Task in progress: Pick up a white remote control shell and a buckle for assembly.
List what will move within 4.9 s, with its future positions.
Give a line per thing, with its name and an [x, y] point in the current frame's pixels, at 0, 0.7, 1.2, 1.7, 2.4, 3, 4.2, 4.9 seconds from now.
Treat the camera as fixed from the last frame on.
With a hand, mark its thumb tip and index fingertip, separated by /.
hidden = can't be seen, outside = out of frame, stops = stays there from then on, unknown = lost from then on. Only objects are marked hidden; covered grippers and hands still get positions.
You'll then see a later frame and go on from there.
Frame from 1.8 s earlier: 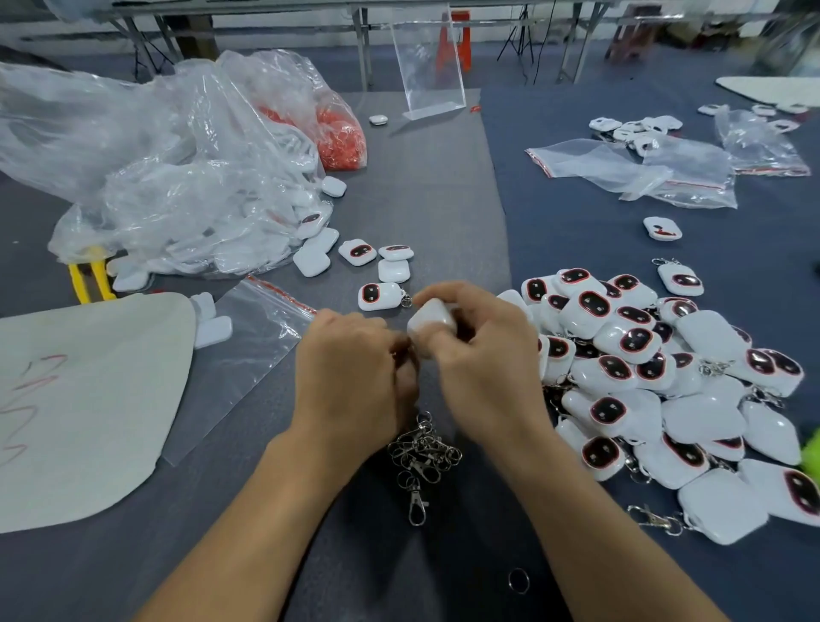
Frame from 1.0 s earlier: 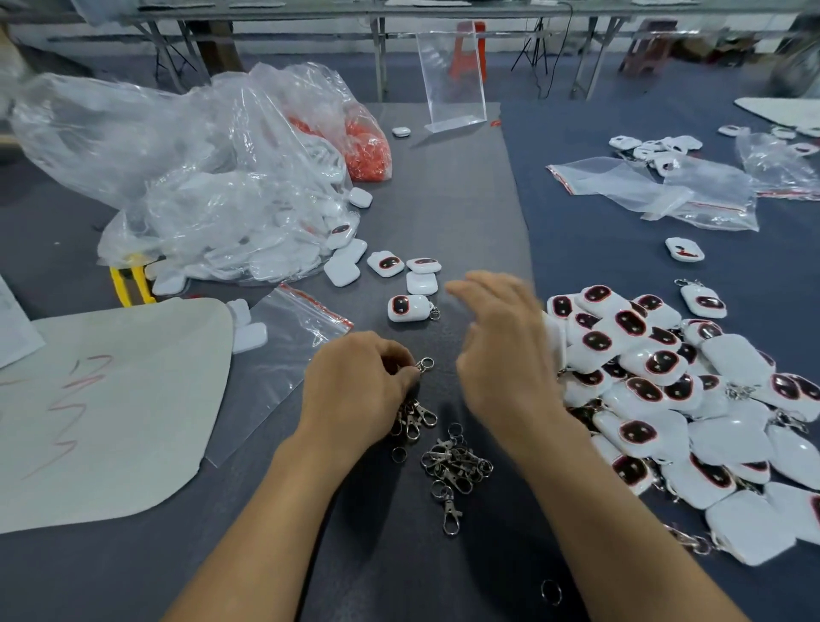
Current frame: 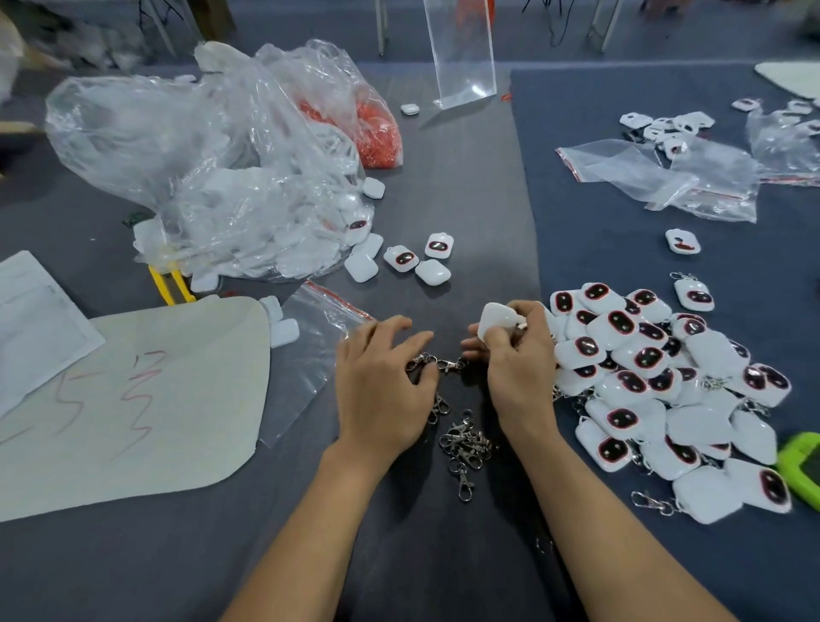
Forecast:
white remote shell: [498, 321] [501, 334] [481, 348] [483, 350] [487, 354] stops
metal clasp with key ring: [436, 364] hidden hidden hidden [446, 351] [423, 359] [424, 361] [440, 380]
left hand: [428, 362]/[426, 337] [461, 366]/[461, 363] [443, 345]/[447, 337] [442, 352]/[454, 341] [436, 346]/[455, 335] [447, 353]/[449, 345] [445, 361]/[451, 355] [458, 383]/[460, 379]
right hand: [496, 333]/[498, 313] [489, 340]/[494, 325] [451, 353]/[442, 343] [449, 355]/[451, 355] [448, 357]/[446, 349] [454, 353]/[446, 352] [454, 356]/[445, 352] [461, 369]/[451, 371]

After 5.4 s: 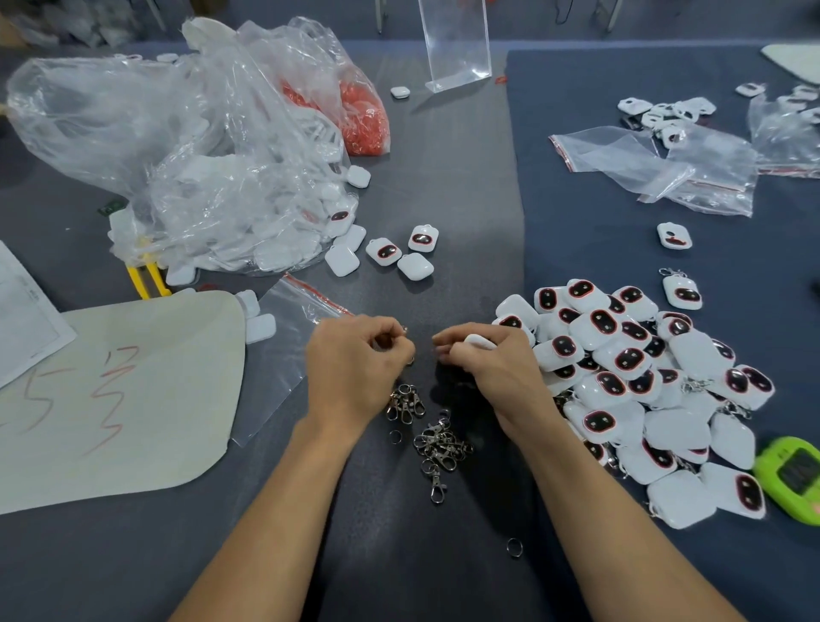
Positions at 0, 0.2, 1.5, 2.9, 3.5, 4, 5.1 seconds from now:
white remote shell: [480, 342] [486, 357] [457, 351] [453, 361] [455, 354] [450, 353] [447, 353]
metal clasp with key ring: [391, 339] [395, 341] [422, 358] [422, 358] [425, 360] [424, 359] [414, 350]
left hand: [402, 340]/[402, 344] [414, 360]/[416, 361] [430, 366]/[440, 360] [429, 363]/[439, 351] [427, 367]/[437, 363] [426, 364]/[437, 357] [426, 358]/[430, 350]
right hand: [449, 357]/[433, 345] [477, 349]/[456, 337] [466, 346]/[452, 333] [456, 355]/[442, 344] [464, 349]/[445, 334] [456, 342]/[435, 338] [457, 348]/[437, 337]

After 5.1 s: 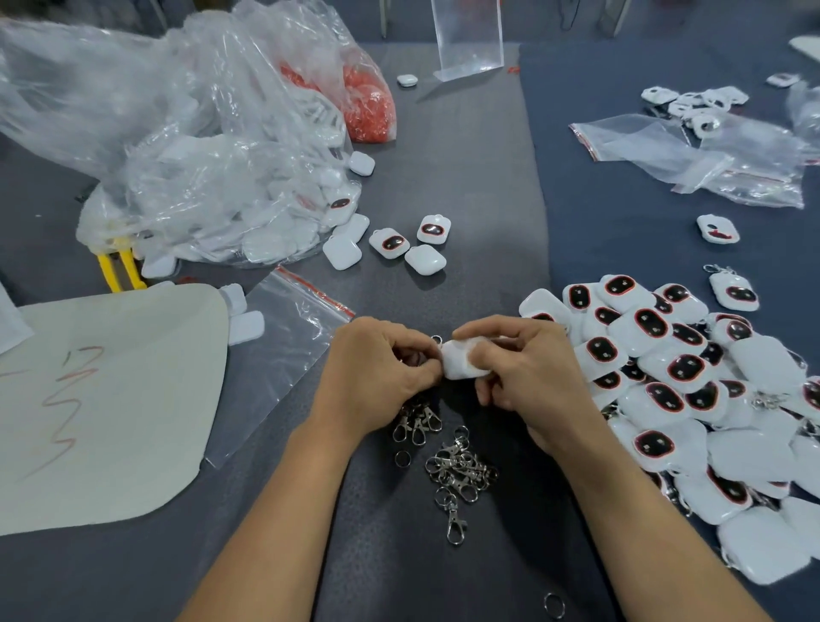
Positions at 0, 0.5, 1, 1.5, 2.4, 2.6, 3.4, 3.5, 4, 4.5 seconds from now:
white remote shell: [464, 358] [472, 347] [474, 341] [485, 330] [487, 323] [488, 324] [471, 329] [482, 326] [485, 333] [496, 329]
metal clasp with key ring: [425, 354] [430, 345] [425, 354] [451, 344] [446, 339] [449, 334] [452, 341] [453, 341] [450, 361] [472, 345]
left hand: [439, 364]/[444, 354] [451, 349]/[449, 331] [451, 351]/[451, 349] [468, 339]/[472, 333] [468, 339]/[462, 343] [465, 335]/[469, 327] [448, 337]/[434, 366] [455, 339]/[443, 362] [466, 353]/[450, 381] [493, 350]/[497, 341]
right hand: [475, 352]/[453, 339] [475, 347]/[458, 333] [486, 332]/[470, 320] [495, 322]/[480, 308] [498, 314]/[483, 303] [500, 317]/[478, 309] [487, 312]/[474, 305] [507, 303]/[486, 299] [510, 303]/[485, 302] [516, 308]/[491, 304]

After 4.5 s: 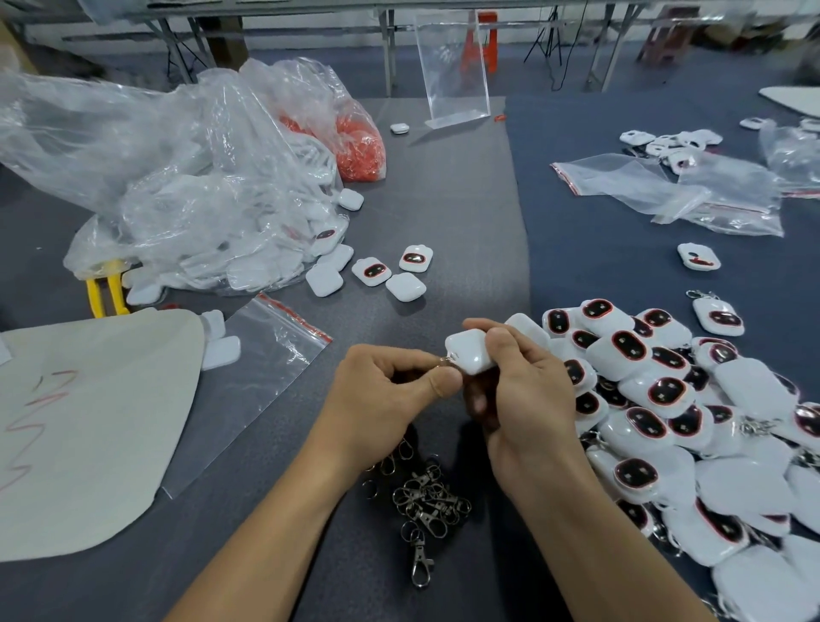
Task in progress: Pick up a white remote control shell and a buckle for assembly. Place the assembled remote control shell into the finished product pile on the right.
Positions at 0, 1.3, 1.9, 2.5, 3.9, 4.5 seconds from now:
white remote shell: [470, 351] [448, 354] [519, 322] [485, 326] stops
white remote shell: [406, 287] [406, 287] [406, 287] [394, 287] [440, 378] [460, 375]
metal clasp with key ring: [443, 367] hidden hidden hidden [456, 324] [456, 324]
metal clasp with key ring: hidden hidden [382, 394] [358, 389] [389, 391] [414, 377]
left hand: [462, 371]/[467, 361] [421, 372]/[413, 398] [386, 360]/[385, 355] [369, 401]/[388, 393] [402, 365]/[403, 371] [415, 378]/[423, 357]
right hand: [490, 331]/[464, 325] [463, 329]/[451, 316] [521, 335]/[507, 313] [402, 312]/[394, 274] [416, 399]/[418, 377] [406, 390]/[402, 387]

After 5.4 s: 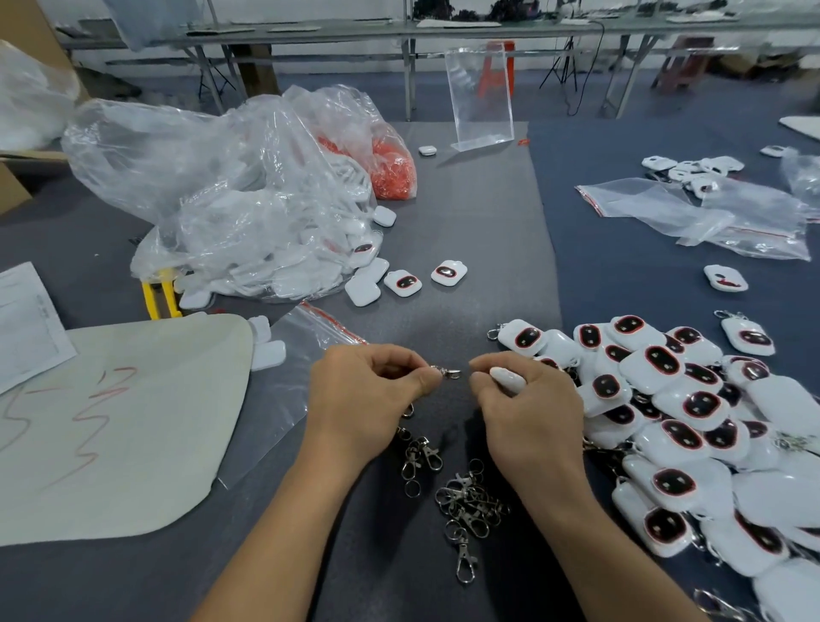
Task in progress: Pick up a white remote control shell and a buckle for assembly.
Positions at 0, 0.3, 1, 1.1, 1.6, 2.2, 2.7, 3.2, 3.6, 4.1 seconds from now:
white remote shell: [507, 380] [489, 390] [502, 381] [501, 382] [498, 382] [492, 385] [494, 367] [477, 381] [478, 393] [477, 398]
metal clasp with key ring: [445, 373] [444, 389] [454, 391] [450, 392] [451, 401] [446, 409] [437, 397] [445, 404] [448, 407] [448, 412]
left hand: [440, 370]/[436, 365] [437, 376]/[451, 366] [445, 393]/[456, 387] [443, 395]/[454, 387] [443, 398]/[452, 388] [441, 402]/[446, 402] [450, 402]/[444, 402] [450, 416]/[460, 401] stops
right hand: [469, 372]/[462, 370] [444, 387]/[442, 382] [454, 380]/[447, 382] [453, 382]/[447, 385] [447, 384]/[442, 386] [442, 392]/[442, 400] [483, 373]/[472, 346] [474, 374]/[471, 363] [475, 381]/[467, 372] [474, 389]/[462, 385]

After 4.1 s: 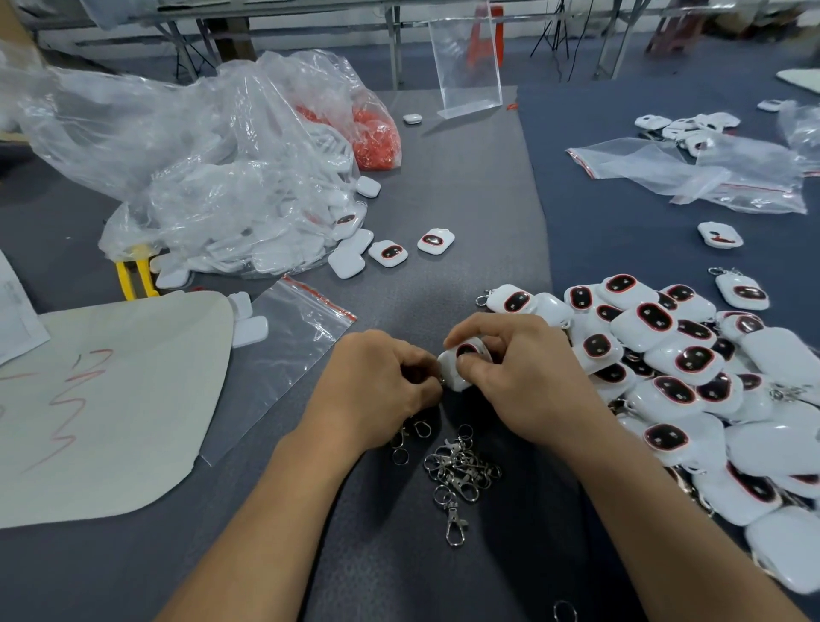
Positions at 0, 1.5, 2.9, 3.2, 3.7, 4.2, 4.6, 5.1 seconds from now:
white remote shell: [464, 363] [477, 349] [472, 336] [483, 337] [485, 335] [472, 339] [470, 342] [555, 307]
metal clasp with key ring: [436, 380] [447, 357] [437, 342] [452, 342] [453, 337] [443, 349] [444, 353] hidden
left hand: [440, 386]/[450, 374] [449, 350]/[451, 334] [444, 350]/[449, 343] [452, 347]/[458, 347] [455, 346]/[468, 345] [445, 350]/[448, 359] [441, 354]/[437, 371] [402, 334]/[407, 322]
right hand: [462, 355]/[449, 351] [478, 347]/[456, 341] [473, 327]/[463, 312] [484, 327]/[471, 310] [487, 327]/[471, 315] [483, 322]/[470, 312] [475, 326]/[467, 315] [537, 296]/[548, 297]

